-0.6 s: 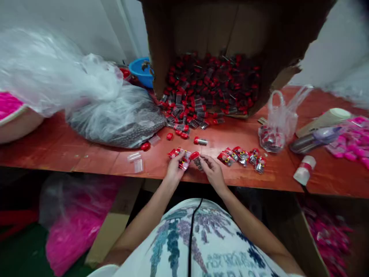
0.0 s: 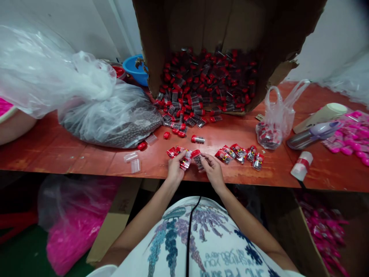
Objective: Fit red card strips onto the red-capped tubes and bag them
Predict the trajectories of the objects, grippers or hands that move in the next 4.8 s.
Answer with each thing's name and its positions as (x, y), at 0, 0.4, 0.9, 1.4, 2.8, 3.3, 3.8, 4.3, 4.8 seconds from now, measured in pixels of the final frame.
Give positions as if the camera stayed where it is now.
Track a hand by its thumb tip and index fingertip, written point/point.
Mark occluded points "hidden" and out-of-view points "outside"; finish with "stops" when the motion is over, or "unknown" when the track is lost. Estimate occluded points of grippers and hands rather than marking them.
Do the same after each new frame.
left hand: (186, 152)/(183, 151) (186, 151)/(183, 150) (186, 150)/(182, 150) (192, 155)/(188, 153) (191, 158)/(189, 153) (190, 156)/(186, 154) (193, 157)/(191, 154) (194, 156)/(193, 152) (189, 153)/(188, 152)

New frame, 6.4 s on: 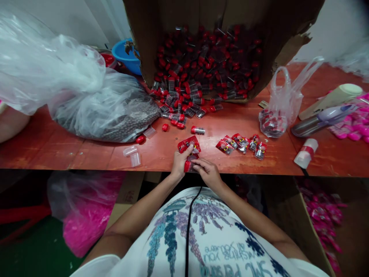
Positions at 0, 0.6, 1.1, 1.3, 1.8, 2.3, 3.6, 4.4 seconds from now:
red-capped clear tube: (191, 167) (194, 159) (195, 166) (195, 169) (194, 167) (199, 159) (199, 159) (201, 156)
left hand: (193, 147)/(193, 149) (191, 147)/(190, 147) (194, 150)/(192, 148) (196, 153)/(194, 150) (195, 153)/(194, 152) (190, 148)/(189, 147) (200, 156)/(195, 152) (200, 154)/(197, 151)
right hand: (195, 166)/(189, 161) (204, 159)/(201, 153) (200, 164)/(195, 155) (198, 165)/(193, 155) (198, 166)/(195, 163) (205, 157)/(202, 155) (204, 158)/(206, 155) (206, 156)/(207, 152)

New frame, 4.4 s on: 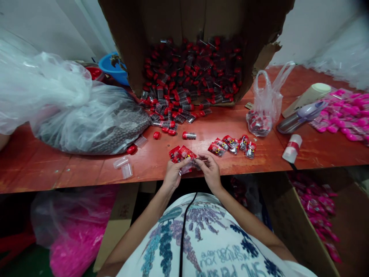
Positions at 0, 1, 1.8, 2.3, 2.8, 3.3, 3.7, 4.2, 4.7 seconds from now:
bunch of small bags with red card headers: (181, 156) (187, 156) (184, 158) (171, 159) (169, 157) (171, 156) (171, 155) (173, 155) (177, 153)
red-capped clear tube: (193, 161) (198, 160) (205, 159) (216, 149) stops
red-capped clear tube: (189, 136) (189, 136) (189, 136) (189, 136) (188, 155) (186, 158) (187, 159) (188, 160) (191, 160)
left hand: (192, 159)/(189, 156) (198, 162)/(196, 158) (193, 159)/(190, 157) (177, 154)/(175, 153) (171, 151)/(170, 151) (177, 150)/(175, 152) (181, 154)/(177, 154) (185, 158)/(180, 152) (187, 158)/(184, 154)
right hand: (198, 161)/(199, 157) (197, 164)/(196, 154) (201, 160)/(200, 152) (190, 143)/(186, 136) (192, 159)/(189, 153) (192, 162)/(189, 155) (191, 163)/(188, 156) (193, 163)/(191, 158) (196, 160)/(194, 156)

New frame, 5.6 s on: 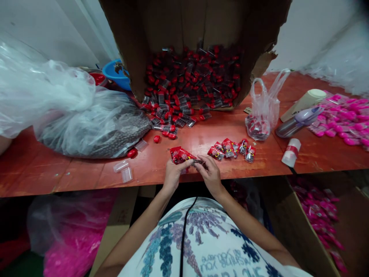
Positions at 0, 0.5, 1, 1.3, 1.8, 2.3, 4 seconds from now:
bunch of small bags with red card headers: (181, 156) (182, 158) (200, 156) (207, 150) (213, 147) (215, 148) (206, 154)
red-capped clear tube: (195, 162) (197, 162) (221, 151) hidden hidden hidden hidden
pile of bagged tubes with red cards: (234, 149) (234, 149) (234, 149) (228, 146) (226, 145) (228, 146) (234, 148)
left hand: (191, 161)/(188, 158) (193, 162)/(190, 158) (209, 160)/(203, 155) (216, 155)/(210, 150) (222, 154)/(216, 147) (224, 154)/(218, 147) (218, 158)/(210, 149)
right hand: (197, 165)/(196, 157) (200, 162)/(199, 158) (227, 152)/(229, 146) (253, 135)/(248, 131) (239, 146)/(239, 135) (242, 155)/(246, 140) (261, 170)/(260, 165)

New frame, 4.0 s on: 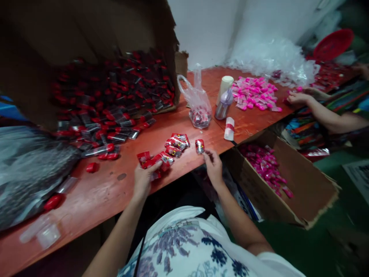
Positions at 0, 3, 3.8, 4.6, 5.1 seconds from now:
bunch of small bags with red card headers: (149, 163) (180, 158) (183, 170) (100, 181) hidden
pile of bagged tubes with red cards: (176, 145) (188, 153) hidden hidden hidden
handful of red-capped tubes: hidden hidden hidden (58, 136) (89, 138)
left hand: (162, 162)/(154, 155) (190, 162)/(187, 144) (192, 171)/(188, 168) (104, 176)/(114, 171) (54, 117)/(59, 115)
right hand: (205, 155)/(204, 151) (193, 155)/(189, 142) (212, 179)/(211, 176) (136, 175)/(133, 170) (133, 133)/(136, 118)

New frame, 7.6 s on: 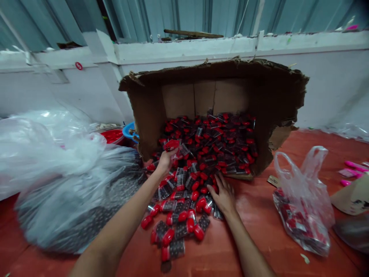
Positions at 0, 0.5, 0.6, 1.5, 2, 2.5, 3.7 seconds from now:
bunch of small bags with red card headers: (174, 147) (147, 208) (145, 226) outside outside outside outside
handful of red-capped tubes: (178, 215) (178, 215) (178, 215) (178, 215) (181, 228) (187, 221) (186, 231)
left hand: (178, 149)/(180, 146) (158, 215)/(166, 210) (154, 230)/(163, 224) outside outside outside outside
right hand: (210, 186)/(215, 175) (215, 208)/(216, 196) (215, 218)/(216, 202) outside/(158, 267) (145, 256)/(146, 231) (168, 206)/(170, 192) (169, 213)/(167, 205)

